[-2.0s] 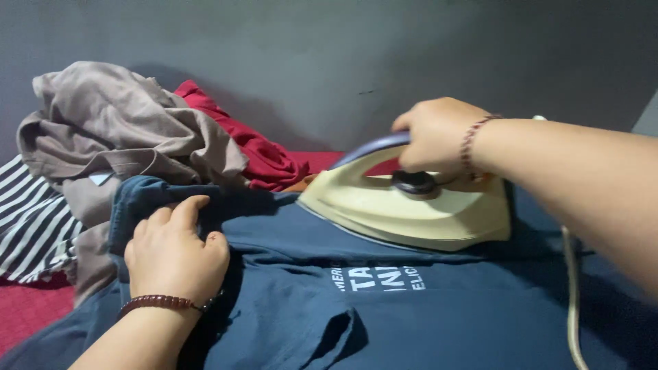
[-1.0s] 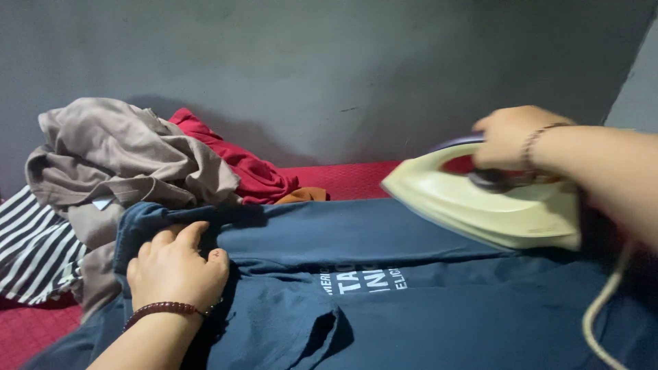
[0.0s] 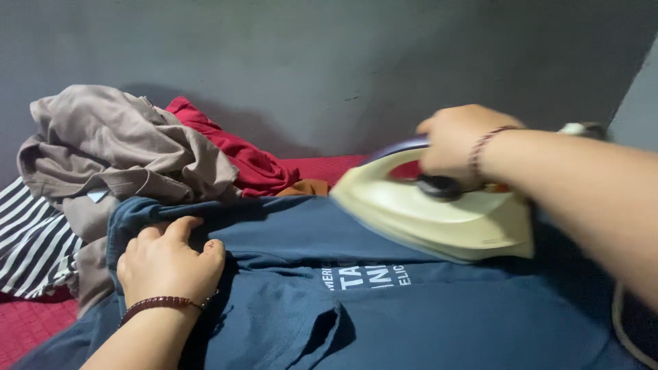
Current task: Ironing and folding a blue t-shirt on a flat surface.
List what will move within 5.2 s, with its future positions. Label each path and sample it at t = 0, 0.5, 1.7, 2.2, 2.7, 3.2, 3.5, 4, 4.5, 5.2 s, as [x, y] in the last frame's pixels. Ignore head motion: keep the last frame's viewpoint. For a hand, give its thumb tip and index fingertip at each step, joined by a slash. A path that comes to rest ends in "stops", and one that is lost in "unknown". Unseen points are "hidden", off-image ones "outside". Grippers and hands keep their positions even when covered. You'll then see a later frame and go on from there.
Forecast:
cream and purple clothes iron: [440, 210] [530, 207] [317, 221] [293, 230] [283, 232] [416, 222] [378, 227] [492, 212] [433, 225] [520, 211]
left hand: [212, 243]/[195, 221] [217, 249]/[184, 210] [139, 235]/[141, 216] [131, 231]/[125, 217] [140, 230]/[129, 218] [182, 235]/[126, 199] [243, 250]/[236, 232] [238, 250]/[233, 232] [273, 230]/[263, 220] [303, 244]/[253, 215]
right hand: [431, 162]/[421, 144] [528, 169]/[521, 151] [313, 183]/[313, 168] [284, 188]/[279, 180] [279, 186]/[273, 172] [411, 183]/[411, 175] [373, 180]/[363, 167] [489, 169]/[477, 143] [425, 181]/[423, 170] [521, 168]/[524, 140]

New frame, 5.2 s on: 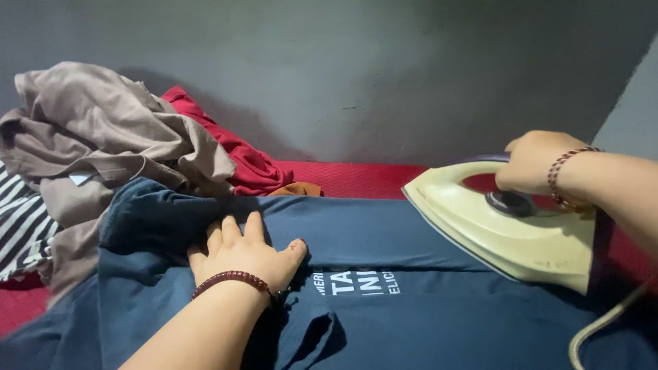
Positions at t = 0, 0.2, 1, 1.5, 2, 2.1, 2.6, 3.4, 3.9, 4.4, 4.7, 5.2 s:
cream and purple clothes iron: [506, 226] [470, 236] [469, 225] [401, 225] [415, 250] [414, 250] [398, 232] [440, 226] [503, 232] [409, 235] [484, 223] [441, 232]
left hand: [298, 244]/[249, 211] [298, 246]/[252, 220] [294, 245]/[254, 218] [291, 248]/[258, 230] [288, 246]/[260, 225] [289, 247]/[259, 224] [284, 246]/[259, 226] [287, 247]/[257, 221] [289, 249]/[255, 226] [284, 248]/[256, 222] [283, 248]/[255, 224] [282, 249]/[253, 233]
right hand: [511, 185]/[513, 160] [469, 195]/[465, 188] [470, 179]/[468, 163] [407, 180]/[399, 159] [416, 198]/[413, 195] [411, 199]/[407, 186] [407, 191]/[401, 178] [442, 180]/[430, 151] [501, 194]/[493, 185] [416, 188]/[400, 162] [481, 179]/[475, 149] [441, 194]/[433, 187]

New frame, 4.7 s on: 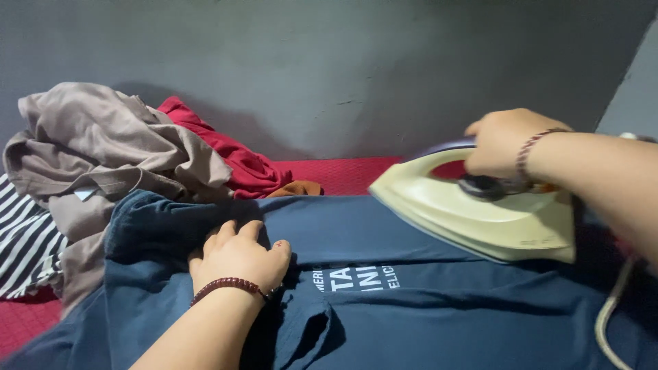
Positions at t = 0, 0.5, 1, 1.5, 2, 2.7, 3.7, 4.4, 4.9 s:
cream and purple clothes iron: [481, 210] [436, 221] [420, 218] [473, 220] [393, 229] [441, 231] [474, 226] [445, 221] [474, 230]
left hand: [281, 245]/[254, 223] [280, 246]/[253, 232] [272, 244]/[250, 231] [267, 246]/[249, 234] [264, 244]/[248, 230] [266, 246]/[248, 237] [270, 248]/[247, 236] [273, 248]/[244, 229] [271, 250]/[245, 236]
right hand: [475, 165]/[469, 135] [433, 183]/[427, 176] [417, 173]/[406, 147] [470, 180]/[469, 173] [391, 179]/[380, 156] [435, 188]/[429, 178] [469, 185]/[463, 177] [444, 175]/[433, 145] [468, 188]/[465, 182]

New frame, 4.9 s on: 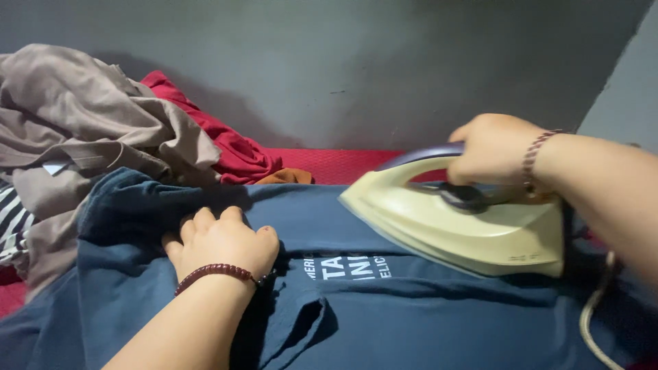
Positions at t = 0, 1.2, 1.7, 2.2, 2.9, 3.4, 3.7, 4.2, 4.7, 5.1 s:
cream and purple clothes iron: [461, 220] [469, 220] [399, 214] [491, 214] [408, 210] [491, 225] [400, 238] [435, 209] [474, 231] [379, 227]
left hand: [261, 233]/[233, 217] [259, 234]/[232, 218] [255, 232]/[235, 218] [254, 232]/[230, 217] [254, 232]/[236, 216] [255, 235]/[237, 222] [253, 236]/[232, 222] [249, 234]/[233, 222] stops
right hand: [458, 180]/[454, 174] [468, 179]/[462, 173] [401, 167]/[385, 141] [490, 174]/[484, 156] [415, 168]/[398, 143] [491, 184]/[483, 174] [403, 188]/[397, 175] [436, 163]/[427, 132] [472, 187]/[468, 178] [390, 173]/[372, 143]

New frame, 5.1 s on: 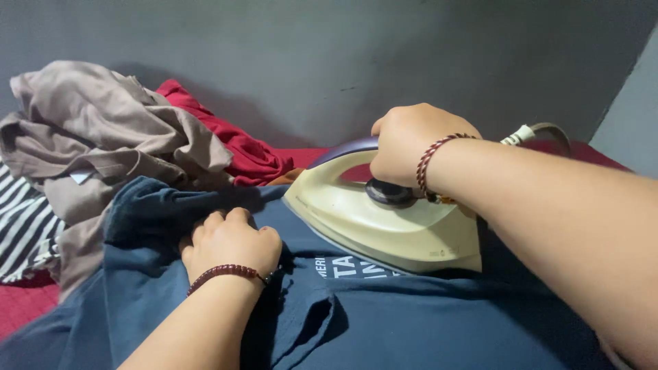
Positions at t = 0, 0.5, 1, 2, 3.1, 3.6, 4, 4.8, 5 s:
cream and purple clothes iron: [387, 218] [498, 199] [404, 220] [463, 221] [468, 213] [428, 218] [541, 207] [470, 216] [546, 214]
right hand: [394, 165]/[377, 136] [506, 158]/[500, 131] [401, 171]/[393, 156] [461, 175]/[457, 170] [466, 171]/[462, 155] [426, 166]/[413, 145] [543, 163]/[542, 129] [475, 161]/[461, 142] [555, 160]/[545, 147]

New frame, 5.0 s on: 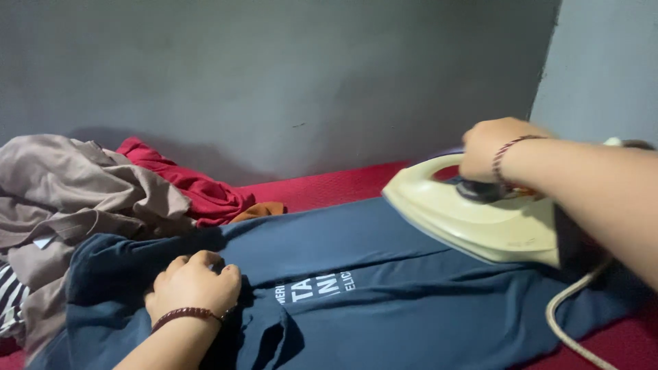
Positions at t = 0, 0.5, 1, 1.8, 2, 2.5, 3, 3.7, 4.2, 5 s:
cream and purple clothes iron: [477, 214] [509, 211] [637, 144] outside [540, 193] stops
blue t-shirt with white lettering: [306, 292] [306, 292] [345, 273] [311, 262] [311, 265] [288, 285] [344, 263] [353, 298] [360, 283] [394, 287]
left hand: [229, 272]/[216, 260] [454, 276]/[412, 232] [512, 257]/[477, 241] [450, 221]/[444, 230] [432, 212]/[439, 232] [428, 224]/[414, 215] [333, 263]/[303, 256] [238, 234]/[266, 254] [226, 242]/[214, 220] [310, 259]/[314, 259]
right hand: [477, 167]/[471, 155] [508, 167]/[510, 138] [626, 142]/[639, 127] [655, 193]/outside outside [448, 199]/[460, 211] [485, 103]/[494, 106] [318, 195]/[309, 182] [390, 192]/[403, 184] outside/[251, 312]

